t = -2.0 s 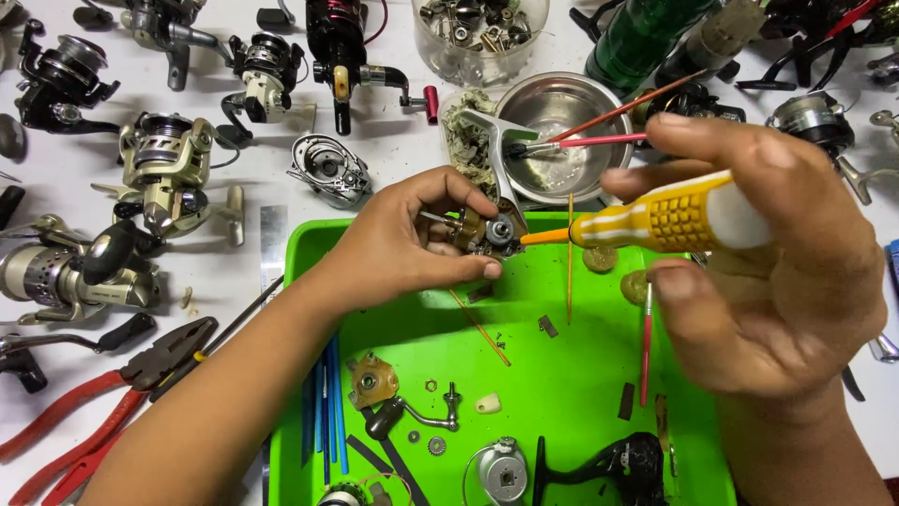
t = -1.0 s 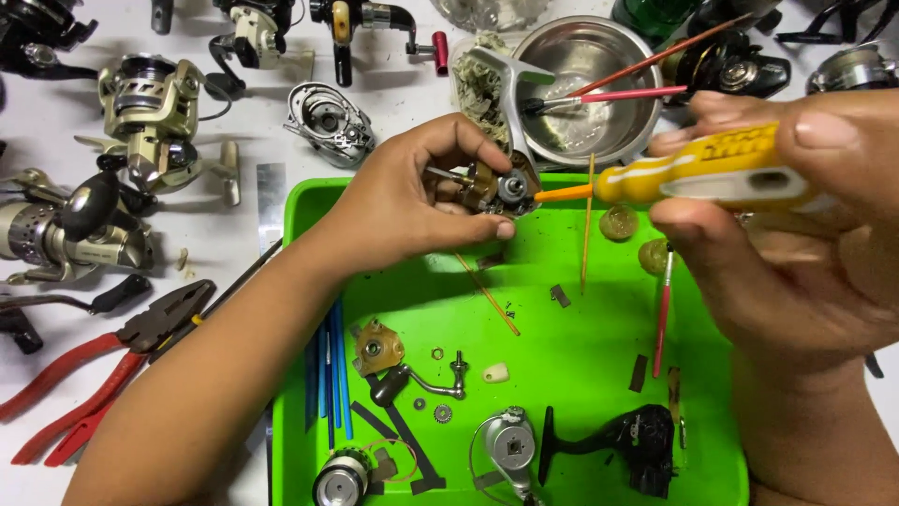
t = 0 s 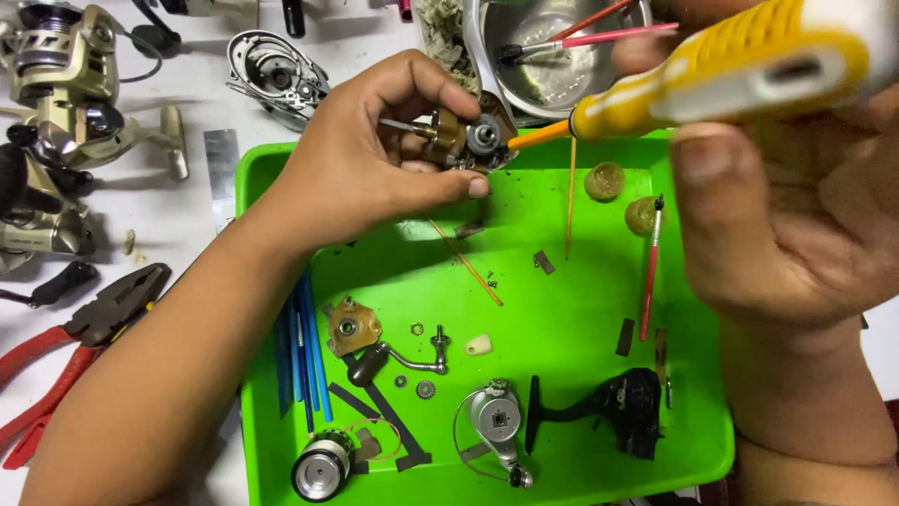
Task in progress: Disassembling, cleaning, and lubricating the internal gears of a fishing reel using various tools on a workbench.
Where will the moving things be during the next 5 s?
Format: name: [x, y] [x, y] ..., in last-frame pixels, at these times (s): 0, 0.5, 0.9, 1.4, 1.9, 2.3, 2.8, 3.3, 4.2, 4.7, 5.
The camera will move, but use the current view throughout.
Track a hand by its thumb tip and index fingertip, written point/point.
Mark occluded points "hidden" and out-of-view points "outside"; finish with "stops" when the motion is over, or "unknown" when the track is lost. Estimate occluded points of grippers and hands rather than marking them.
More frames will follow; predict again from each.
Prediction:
silver fishing reel body with exposed gears: [480, 128] [481, 127] [479, 123] [475, 120] [472, 118] [445, 75] [423, 53] [419, 51] [423, 49] stops
yellow and white screwdriver: [667, 87] [673, 106] [671, 99] [661, 98] [642, 116] [620, 107] [572, 148] [569, 151] [567, 157] [571, 153] [578, 158]
left hand: [486, 190]/[466, 119] [485, 190]/[467, 122] [482, 190]/[464, 118] [479, 186]/[460, 117] [479, 185]/[460, 116] [452, 115]/[420, 19] [448, 110]/[439, 6] [443, 99]/[444, 3] [444, 98]/outside [455, 106]/[445, 3] [458, 107]/[447, 5]
right hand: [703, 138]/[805, 72] [666, 128]/[820, 13] [700, 130]/outside [701, 134]/outside [611, 147]/[745, 61] [609, 129]/[675, 121] [621, 185]/[558, 145] [592, 191]/[546, 136] [572, 179]/[569, 121] [577, 175]/[568, 133] [586, 184]/[564, 135]

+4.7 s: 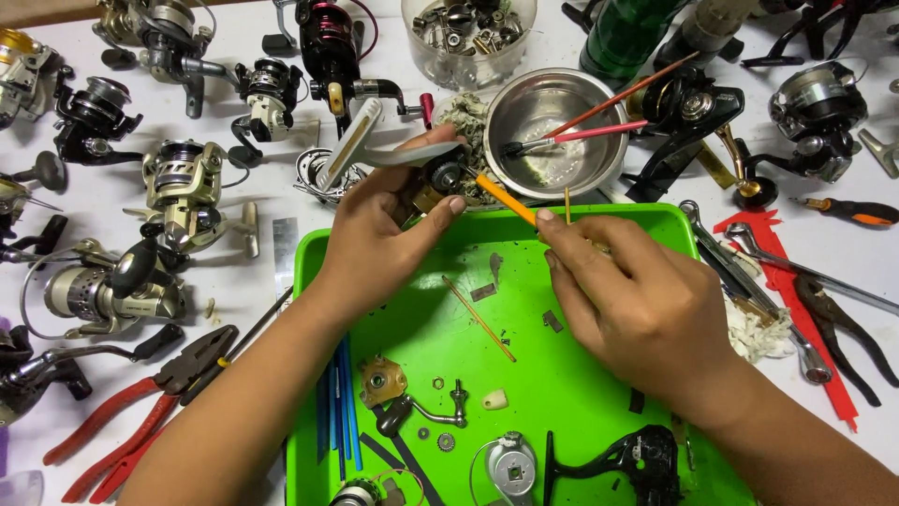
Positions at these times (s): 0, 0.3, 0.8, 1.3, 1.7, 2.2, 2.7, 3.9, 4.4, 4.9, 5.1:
silver fishing reel body with exposed gears: [437, 166] [439, 167] [442, 171] [437, 181] [435, 185] [433, 182] [437, 161] [480, 222] [480, 225] [472, 220] [470, 218]
yellow and white screwdriver: [551, 232] [556, 235] [551, 244] [553, 248] [554, 250] [550, 251] [572, 229] [719, 283] stops
left hand: [459, 202]/[450, 132] [461, 203]/[451, 134] [463, 208]/[454, 142] [470, 217]/[464, 148] [469, 219]/[463, 151] [463, 215]/[460, 149] [464, 200]/[442, 125] [458, 243]/[482, 204] [456, 231]/[483, 193] [447, 224]/[483, 180] [444, 222]/[487, 175]
right hand: [559, 248]/[546, 218] [567, 255]/[542, 219] [567, 261]/[548, 224] [561, 271]/[546, 223] [555, 275]/[540, 228] [551, 271]/[536, 226] [575, 263]/[561, 202] [674, 257]/[677, 225] [533, 212]/[529, 198] [631, 265]/[611, 224] [669, 244]/[656, 201]

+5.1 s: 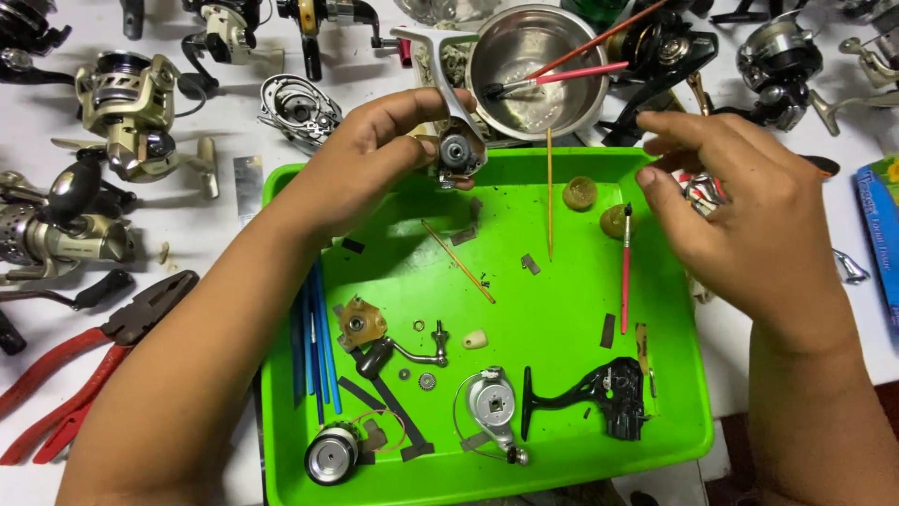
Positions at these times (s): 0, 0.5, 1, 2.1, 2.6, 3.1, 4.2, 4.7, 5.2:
pink-handled small brush: [625, 271] [626, 266] [638, 265] [685, 196] [717, 179] [612, 78] [558, 86] [556, 86] [552, 108]
left hand: [428, 146]/[473, 98] [432, 148]/[471, 118] [427, 146]/[456, 110] [428, 154]/[477, 112] [427, 151]/[475, 116] [427, 148]/[462, 128] [430, 145]/[464, 117] stops
right hand: [650, 169]/[642, 123] [653, 290]/[620, 266] [657, 275]/[636, 260] [653, 212]/[656, 202] [691, 194]/[703, 173] [565, 121]/[582, 100] [540, 117]/[553, 102] [533, 118]/[550, 100] [522, 142]/[538, 124]

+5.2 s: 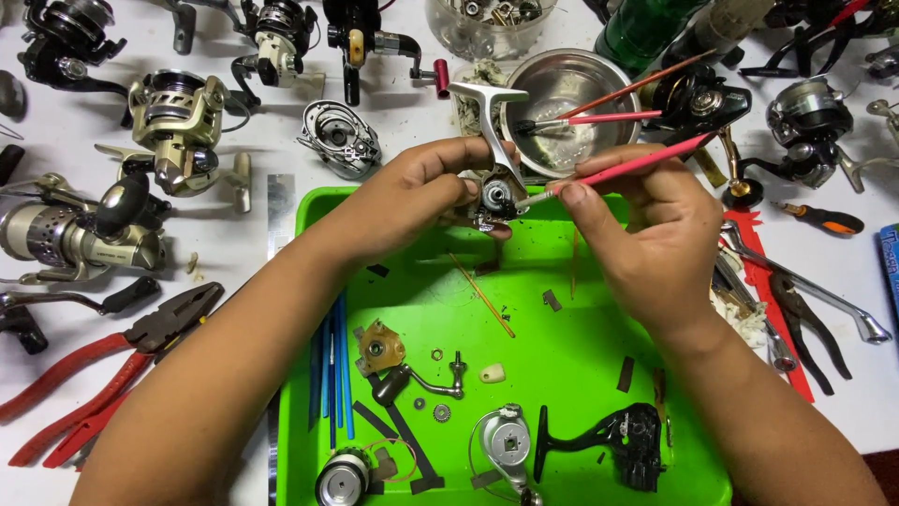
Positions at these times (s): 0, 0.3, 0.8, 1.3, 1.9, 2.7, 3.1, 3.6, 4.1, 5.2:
silver fishing reel body with exposed gears: [497, 187] [498, 189] [499, 204] [498, 205] [499, 199] [499, 193] [498, 197] [501, 205] [501, 204] [497, 191]
pink-handled small brush: [615, 171] [616, 175] [593, 170] [557, 209] [565, 227] [590, 221] [600, 192] [597, 184] [606, 189] [576, 235]
left hand: [471, 183]/[501, 155] [473, 184]/[505, 158] [481, 204]/[517, 187] [477, 204]/[516, 183] [476, 197]/[513, 184] [469, 188]/[508, 170] [469, 192]/[512, 170] [471, 201]/[524, 178] [467, 198]/[520, 171] [467, 187]/[505, 164]
right hand: [566, 189]/[582, 172] [571, 187]/[585, 177] [555, 184]/[558, 171] [520, 213]/[529, 205] [534, 221]/[537, 218] [550, 218]/[558, 216] [562, 194]/[565, 188] [559, 189]/[559, 183] [568, 195]/[563, 193] [539, 229]/[543, 217]

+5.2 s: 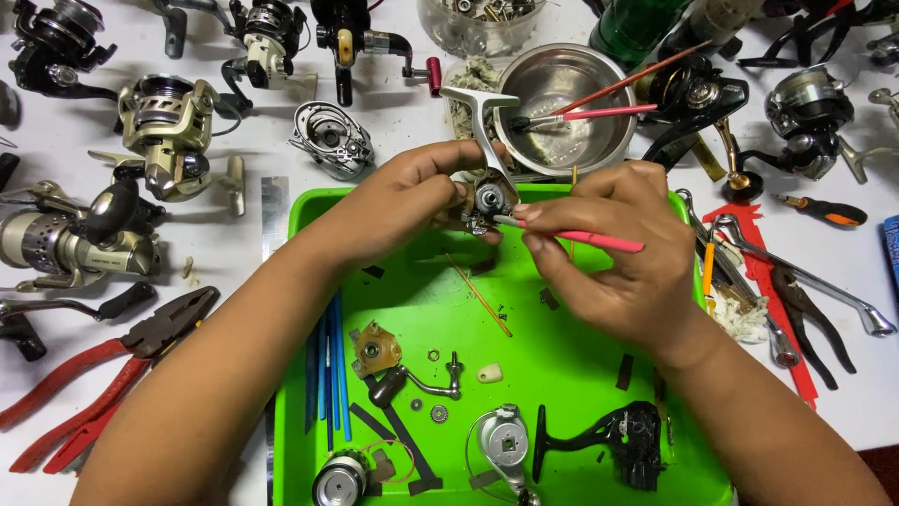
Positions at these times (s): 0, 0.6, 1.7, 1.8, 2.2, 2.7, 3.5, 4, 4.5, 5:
pink-handled small brush: [567, 233] [556, 254] [565, 218] [559, 221] [585, 199] [589, 186] [600, 190] [584, 214] [588, 205] [577, 203]
left hand: [460, 187]/[498, 162] [463, 186]/[499, 162] [465, 190]/[505, 169] [466, 191]/[497, 168] [469, 193]/[505, 172] [471, 202]/[514, 187] [458, 184]/[501, 160] [461, 186]/[493, 154] [463, 186]/[499, 155] [465, 193]/[511, 163]
right hand: [530, 229]/[533, 216] [522, 237]/[522, 236] [522, 214]/[533, 206] [517, 213]/[527, 202] [547, 199]/[557, 190] [550, 195]/[541, 181] [556, 197]/[557, 187] [539, 218]/[550, 211] [539, 205]/[558, 202] [531, 207]/[540, 202]

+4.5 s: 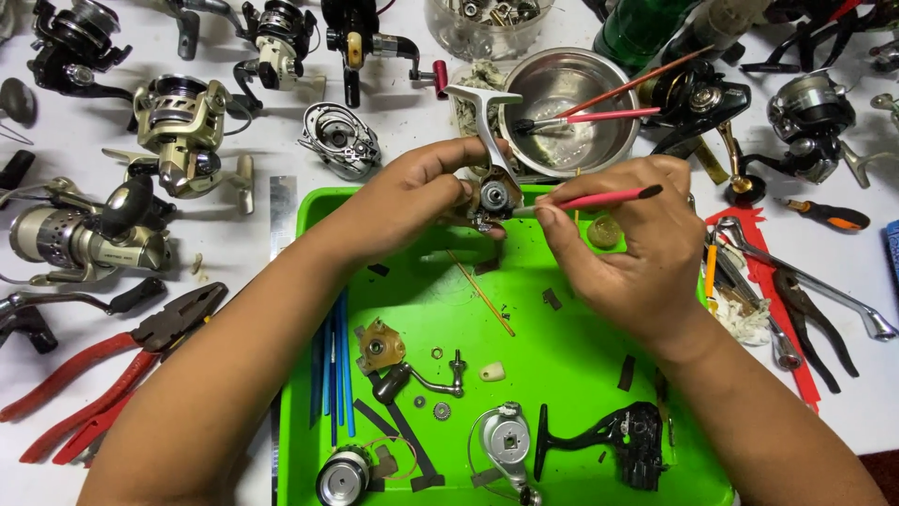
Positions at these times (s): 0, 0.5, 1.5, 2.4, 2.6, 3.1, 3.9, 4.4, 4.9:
silver fishing reel body with exposed gears: [494, 187] [493, 188] [493, 187] [493, 186] [494, 186] [494, 181] [486, 177] [503, 206] [517, 211]
pink-handled small brush: [587, 201] [577, 199] [571, 221] [590, 199] [597, 194] [743, 302] [648, 327] stops
left hand: [466, 184]/[501, 154] [468, 191]/[513, 161] [467, 185]/[512, 154] [462, 184]/[510, 150] [462, 180]/[511, 146] [464, 184]/[516, 144] [448, 179]/[505, 138] [474, 206]/[513, 171] [455, 153]/[474, 96]
right hand: [540, 202]/[559, 199] [532, 204]/[541, 199] [534, 213]/[540, 212] [543, 192]/[561, 196] [552, 192]/[564, 189] [715, 268]/[711, 263] [621, 278]/[620, 243] [504, 261]/[486, 175] [521, 257]/[508, 203]

